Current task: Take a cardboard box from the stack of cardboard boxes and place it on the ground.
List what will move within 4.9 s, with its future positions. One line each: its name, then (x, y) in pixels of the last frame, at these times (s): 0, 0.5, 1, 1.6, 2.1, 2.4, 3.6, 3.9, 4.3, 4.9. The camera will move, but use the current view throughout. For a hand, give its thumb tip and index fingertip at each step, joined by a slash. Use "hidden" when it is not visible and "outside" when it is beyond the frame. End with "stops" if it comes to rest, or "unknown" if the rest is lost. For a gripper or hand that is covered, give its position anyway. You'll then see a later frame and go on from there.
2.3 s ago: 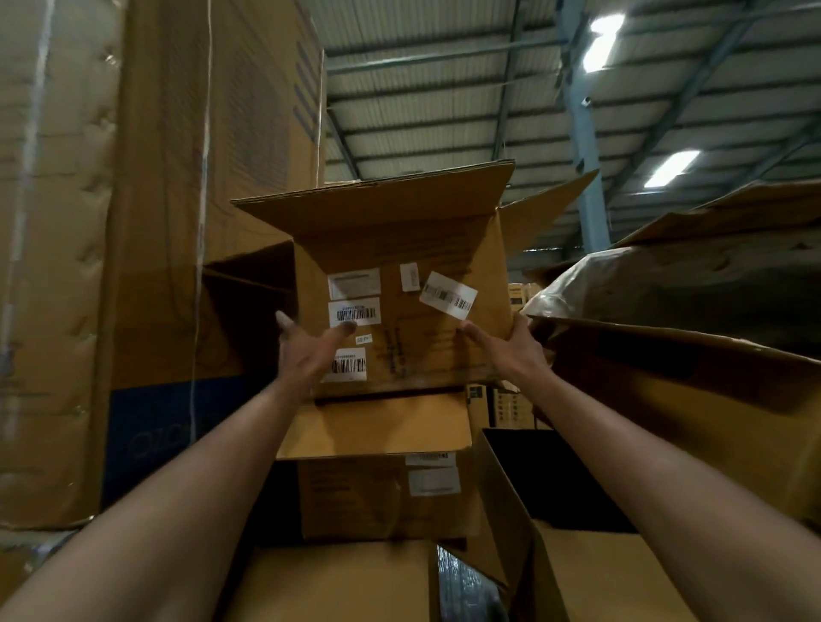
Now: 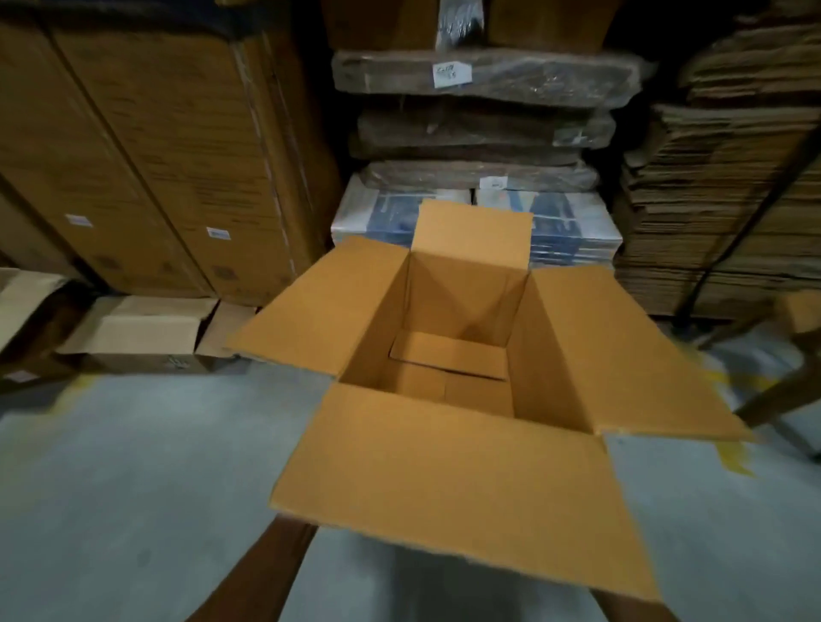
brown cardboard box with labels: hidden hidden (429, 443) (435, 440) (426, 421) (431, 420) (440, 434) (443, 435) (442, 427) (439, 422)

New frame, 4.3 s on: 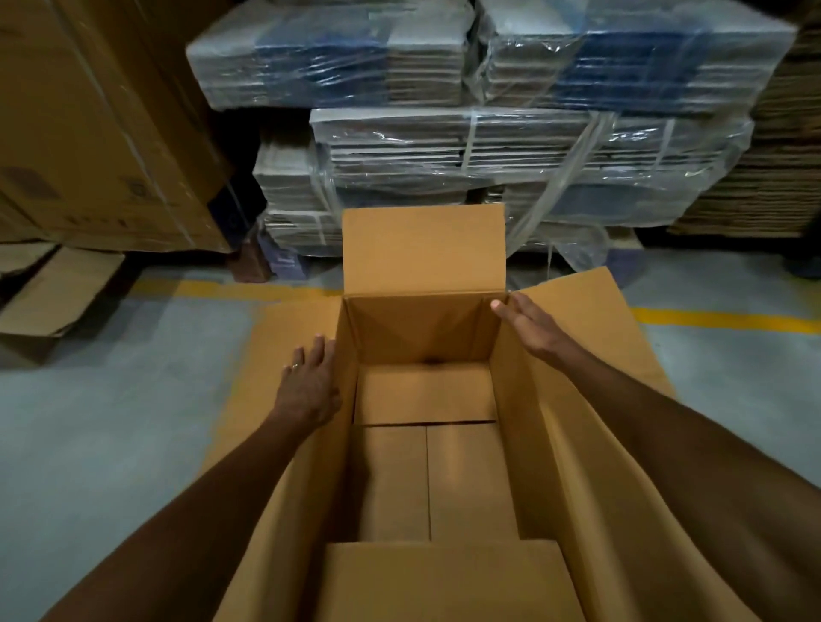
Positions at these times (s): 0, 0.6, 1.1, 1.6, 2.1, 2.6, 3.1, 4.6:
brown cardboard box with labels: (434, 449) (428, 441) (433, 462) (434, 480) (439, 489) (477, 513) (443, 512) (411, 488)
roll of clear packing tape: (718, 500) (718, 500) (718, 500) (718, 500) (718, 500) (718, 500) (718, 500) (695, 478)
left hand: (337, 395)/(328, 338) (336, 397)/(327, 337) (356, 392)/(357, 365) (275, 385)/(238, 362) (219, 369)/(217, 353) (419, 563)/(414, 487) (423, 615)/(363, 500) (639, 482)/(597, 443)
right hand: (494, 301)/(511, 292) (546, 242)/(494, 269) (474, 352)/(467, 319) (495, 372)/(497, 348) (630, 392)/(660, 351) (652, 422)/(614, 412) outside/(525, 540) (689, 501)/(689, 494)

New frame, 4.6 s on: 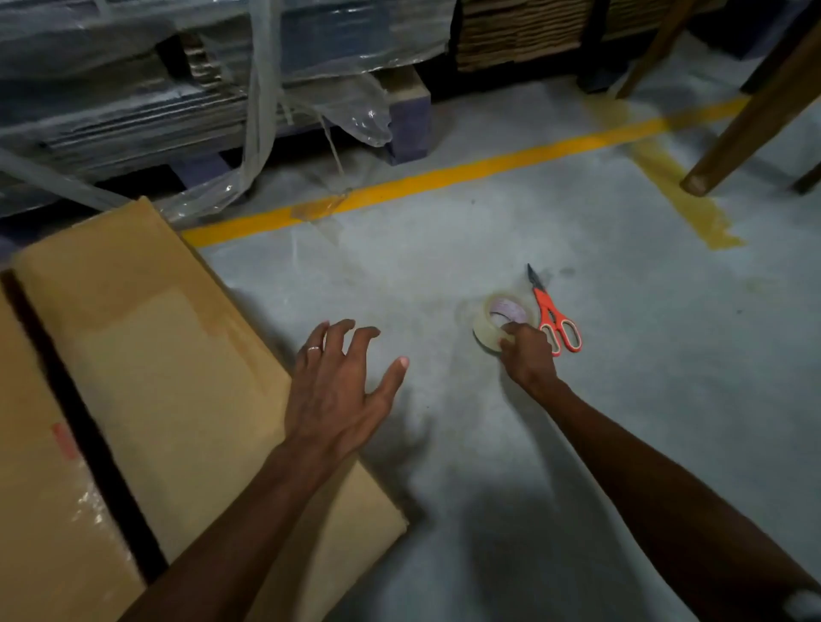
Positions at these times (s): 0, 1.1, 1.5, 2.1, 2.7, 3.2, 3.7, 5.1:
brown cardboard box with labels: (128, 436) (128, 436) (128, 436) (181, 471) (221, 441) (257, 499) stops
roll of clear packing tape: (503, 322) outside outside hidden outside outside hidden outside
left hand: (403, 359)/(376, 330) outside outside outside outside outside outside outside
right hand: (506, 344)/(507, 337) (18, 481)/(42, 451) outside outside/(110, 586) outside outside/(108, 593) outside outside

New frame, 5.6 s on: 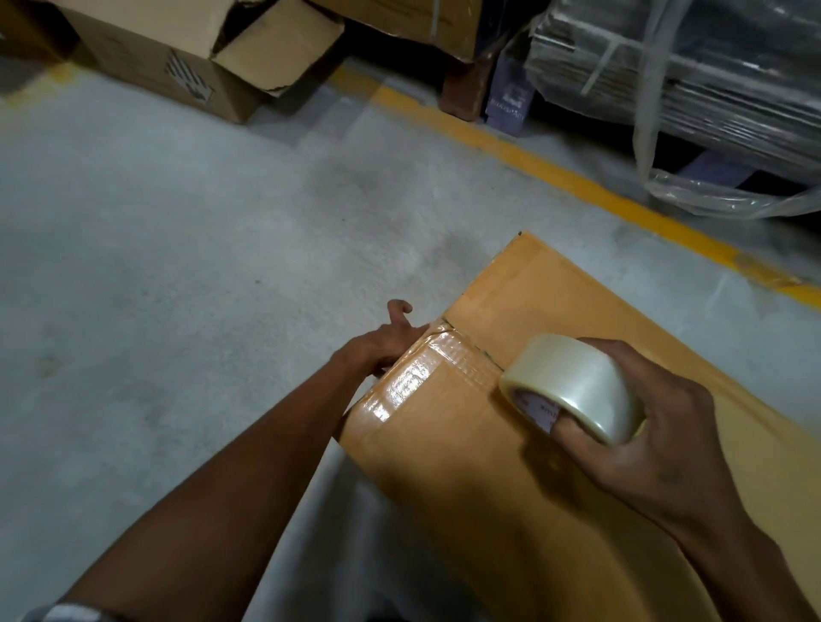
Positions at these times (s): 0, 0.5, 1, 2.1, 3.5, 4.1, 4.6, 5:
brown cardboard box with labels: (609, 475) (666, 532) (682, 552) (681, 562) (694, 566) (702, 544) (633, 454) (642, 454)
roll of clear packing tape: (572, 391) (573, 395) (724, 524) outside outside outside outside outside
left hand: (432, 342)/(411, 321) (455, 337)/(457, 291) (486, 368)/(465, 290) (653, 553)/(594, 377) outside outside outside/(776, 528) outside
right hand: (548, 420)/(561, 348) (566, 446)/(594, 400) (713, 578)/(721, 465) outside outside outside outside outside

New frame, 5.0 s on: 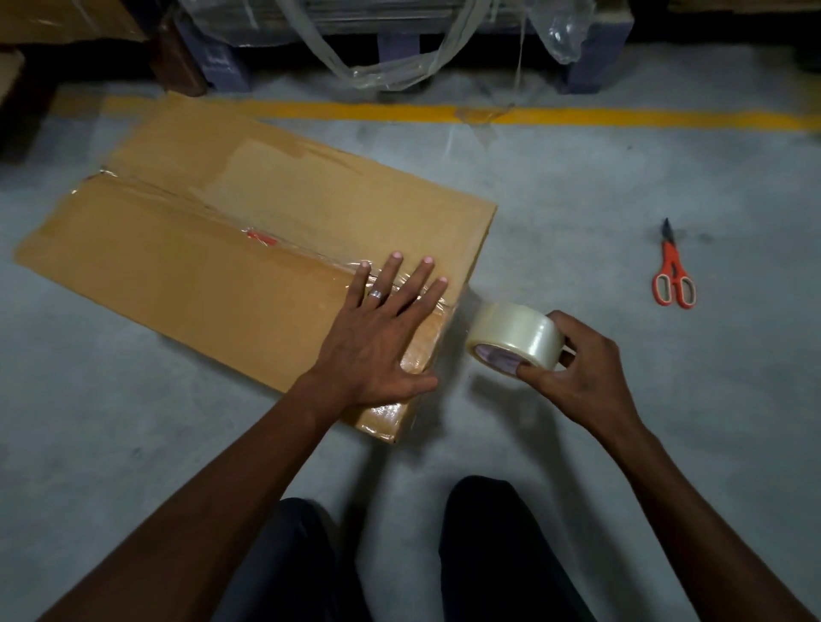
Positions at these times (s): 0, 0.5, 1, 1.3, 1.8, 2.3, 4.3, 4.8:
brown cardboard box with labels: (269, 250) (267, 247) (266, 231) (278, 242) stops
roll of clear packing tape: (516, 339) (491, 335) (453, 345) (421, 345) (428, 361) (433, 356) hidden hidden
left hand: (435, 377)/(437, 275) (452, 364)/(468, 288) (400, 364)/(438, 286) (422, 387)/(429, 326) (436, 341)/(410, 317) (436, 334)/(397, 319) unknown
right hand: (510, 363)/(533, 341) (495, 327)/(494, 312) (466, 325)/(467, 345) (426, 328)/(416, 332) (433, 335)/(429, 364) (661, 297)/(677, 294) unknown

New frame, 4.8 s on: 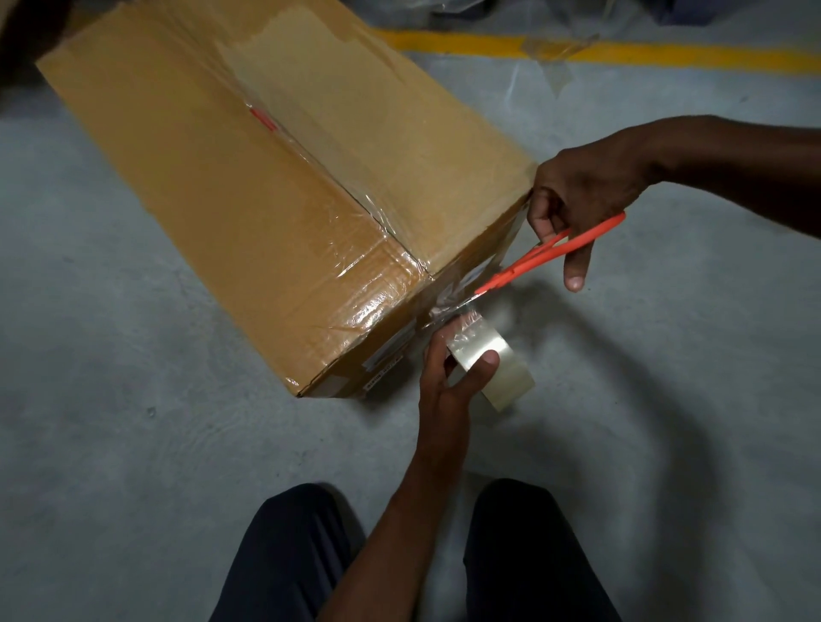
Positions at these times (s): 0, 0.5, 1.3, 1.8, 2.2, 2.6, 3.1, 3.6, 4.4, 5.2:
brown cardboard box with labels: (295, 186) (295, 186) (295, 186) (303, 162) (176, 264) (170, 365) (84, 335) stops
roll of clear packing tape: hidden (490, 434) (438, 426) (300, 280) (364, 314) (389, 266) (352, 175) (357, 127) (396, 185) (413, 198)
orange-handled scissors: hidden (559, 311) (546, 347) stops

